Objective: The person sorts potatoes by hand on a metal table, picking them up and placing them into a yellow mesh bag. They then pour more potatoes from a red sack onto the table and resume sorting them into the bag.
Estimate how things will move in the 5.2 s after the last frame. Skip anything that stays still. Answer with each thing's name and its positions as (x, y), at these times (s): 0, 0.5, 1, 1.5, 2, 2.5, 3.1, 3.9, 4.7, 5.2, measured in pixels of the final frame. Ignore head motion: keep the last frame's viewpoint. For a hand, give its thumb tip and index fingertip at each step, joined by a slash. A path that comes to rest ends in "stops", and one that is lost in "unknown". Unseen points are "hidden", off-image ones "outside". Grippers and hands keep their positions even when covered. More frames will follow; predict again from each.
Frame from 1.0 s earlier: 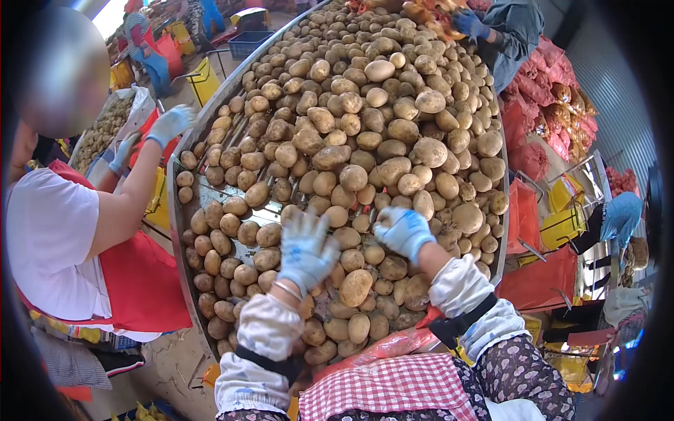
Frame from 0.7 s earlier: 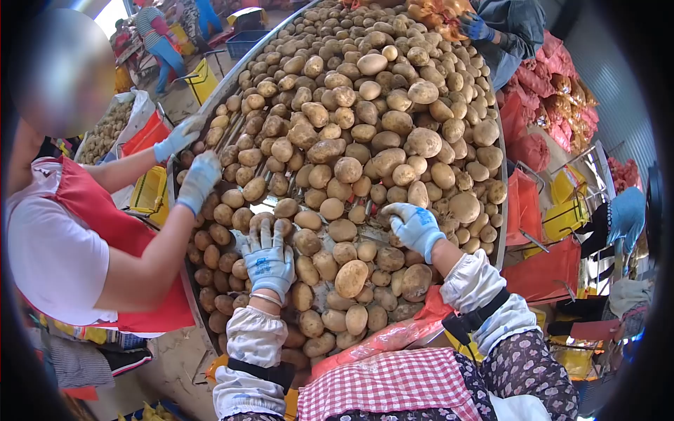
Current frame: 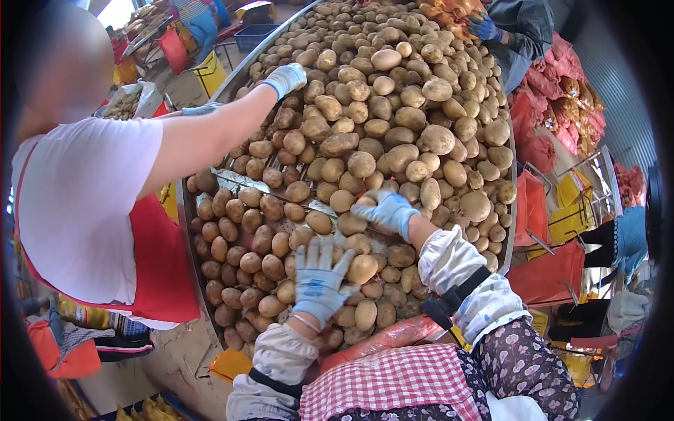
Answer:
handful of potatoes: (365, 204) (415, 219) (427, 290) (481, 293) (548, 268) (518, 284) hidden hidden hidden hidden
left hand: (352, 284)/(352, 255) (341, 289)/(328, 259) (416, 283)/(414, 261) (378, 309)/(382, 283) (376, 299)/(377, 271) (383, 295)/(383, 271) (371, 278)/(370, 252) (321, 321)/(296, 293) (267, 354)/(250, 336) (285, 355)/(244, 336)
right hand: (354, 209)/(362, 202) (431, 190)/(398, 199) (451, 256)/(413, 263) (508, 263)/(481, 277) (566, 259)/(557, 266) (526, 262)/(526, 272) (523, 229)/(519, 219) (413, 312)/(410, 291) (367, 335)/(356, 321) (330, 350)/(331, 337)

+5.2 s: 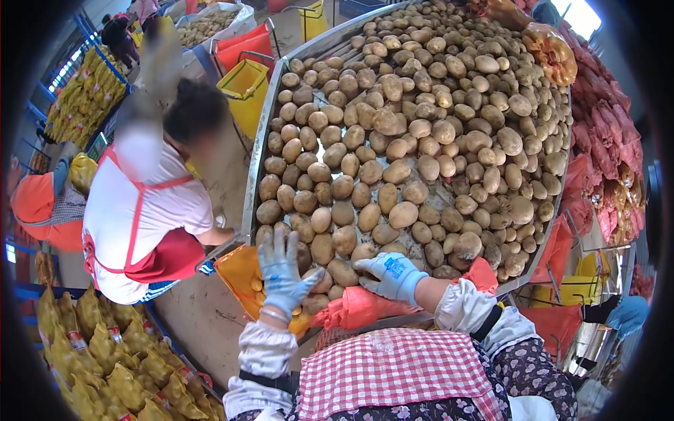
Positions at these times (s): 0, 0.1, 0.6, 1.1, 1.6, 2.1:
large oval potato: (319, 280) (319, 280) (319, 280) (322, 276) (405, 243) hidden
left hand: (315, 270)/(285, 234) (303, 264)/(285, 235) (284, 260)/(275, 249) (332, 284)/(320, 259) (337, 269)/(330, 246) (348, 257)/(347, 233)
right hand: (365, 277)/(369, 266) (370, 268)/(376, 261) (387, 254)/(391, 248) (377, 265)/(372, 255) (424, 222)/(397, 223) (416, 221)/(418, 222)

